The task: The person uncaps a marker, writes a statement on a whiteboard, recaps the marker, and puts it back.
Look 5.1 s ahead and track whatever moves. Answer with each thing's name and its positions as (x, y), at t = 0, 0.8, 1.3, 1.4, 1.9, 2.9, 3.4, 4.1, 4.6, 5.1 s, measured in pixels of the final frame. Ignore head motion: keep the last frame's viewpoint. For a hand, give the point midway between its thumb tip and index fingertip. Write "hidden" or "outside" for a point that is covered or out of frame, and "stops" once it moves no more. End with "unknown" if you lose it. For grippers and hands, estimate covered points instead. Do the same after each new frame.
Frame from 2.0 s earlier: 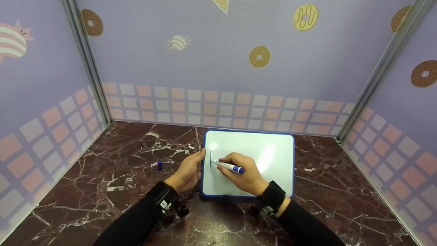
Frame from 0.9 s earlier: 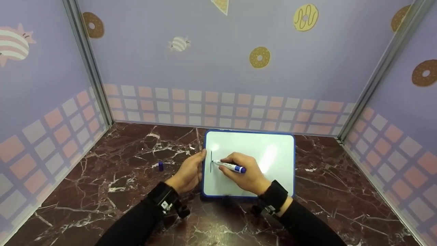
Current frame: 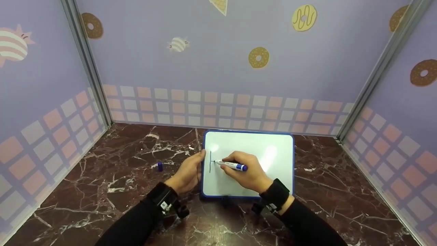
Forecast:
right hand: (221, 162) (221, 162) (222, 162) (222, 162) (223, 162) (224, 162) (225, 162) (226, 155) stops

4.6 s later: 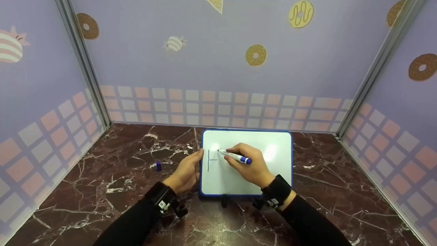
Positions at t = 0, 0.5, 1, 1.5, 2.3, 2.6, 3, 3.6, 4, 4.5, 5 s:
blue and white marker: (235, 156) (235, 156) (234, 159) (234, 161) (234, 163) (234, 163) (233, 164) (233, 166) (233, 167) (233, 166) (238, 161)
right hand: (224, 153) (224, 153) (224, 156) (224, 158) (223, 162) (222, 162) (222, 164) (221, 167) (221, 167) (222, 166) (227, 161)

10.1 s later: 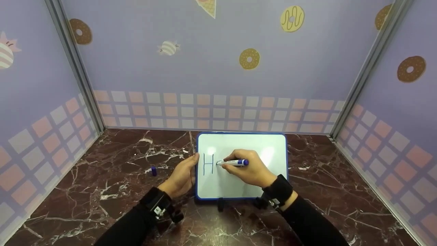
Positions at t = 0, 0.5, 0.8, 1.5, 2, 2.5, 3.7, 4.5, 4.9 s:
blue and white marker: (233, 163) (234, 165) (235, 165) (238, 163) (239, 161) (243, 157) (243, 156) (242, 158) (242, 160)
right hand: (221, 163) (223, 165) (223, 165) (225, 165) (227, 162) (232, 156) (231, 155) (230, 159) (230, 161)

